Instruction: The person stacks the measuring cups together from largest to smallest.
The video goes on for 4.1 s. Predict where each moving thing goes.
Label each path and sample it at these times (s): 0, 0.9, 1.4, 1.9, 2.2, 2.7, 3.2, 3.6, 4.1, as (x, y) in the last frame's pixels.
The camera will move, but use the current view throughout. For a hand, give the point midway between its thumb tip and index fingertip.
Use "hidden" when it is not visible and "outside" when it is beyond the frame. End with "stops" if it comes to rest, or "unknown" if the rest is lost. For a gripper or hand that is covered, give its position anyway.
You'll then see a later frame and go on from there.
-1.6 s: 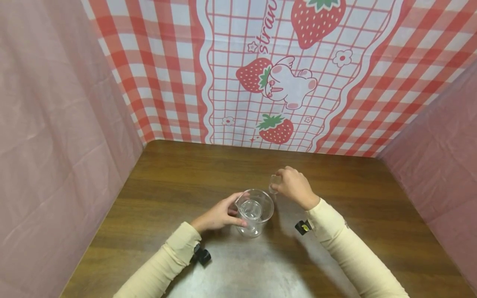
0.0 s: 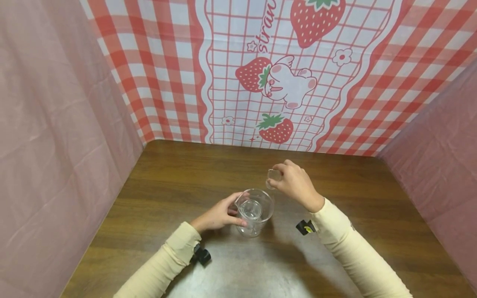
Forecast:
smallest clear glass measuring cup: (274, 179) (271, 178) (270, 178) (269, 179) (268, 181) (266, 184) (264, 186) (261, 189) (259, 193)
right hand: (274, 175) (272, 175) (271, 175) (270, 177) (268, 178) (266, 181) (264, 184) (262, 187) (259, 191)

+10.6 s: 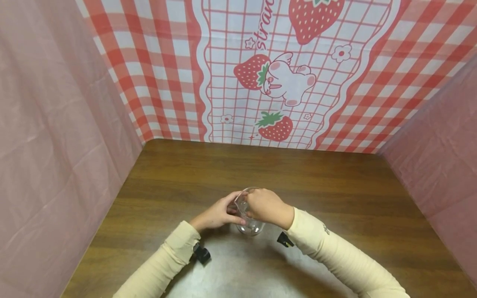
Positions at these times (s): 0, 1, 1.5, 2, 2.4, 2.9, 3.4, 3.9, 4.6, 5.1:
right hand: (251, 207) (250, 206) (249, 207) (247, 206) (246, 206) (245, 206) (245, 205) (246, 203) (249, 197) (251, 195)

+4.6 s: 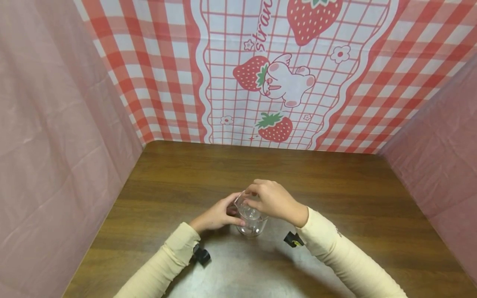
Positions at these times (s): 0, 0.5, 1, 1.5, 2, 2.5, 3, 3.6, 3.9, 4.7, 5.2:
right hand: (249, 198) (251, 195) (254, 193) (256, 191) (260, 190) (264, 192) (266, 200) (264, 207) (262, 208) stops

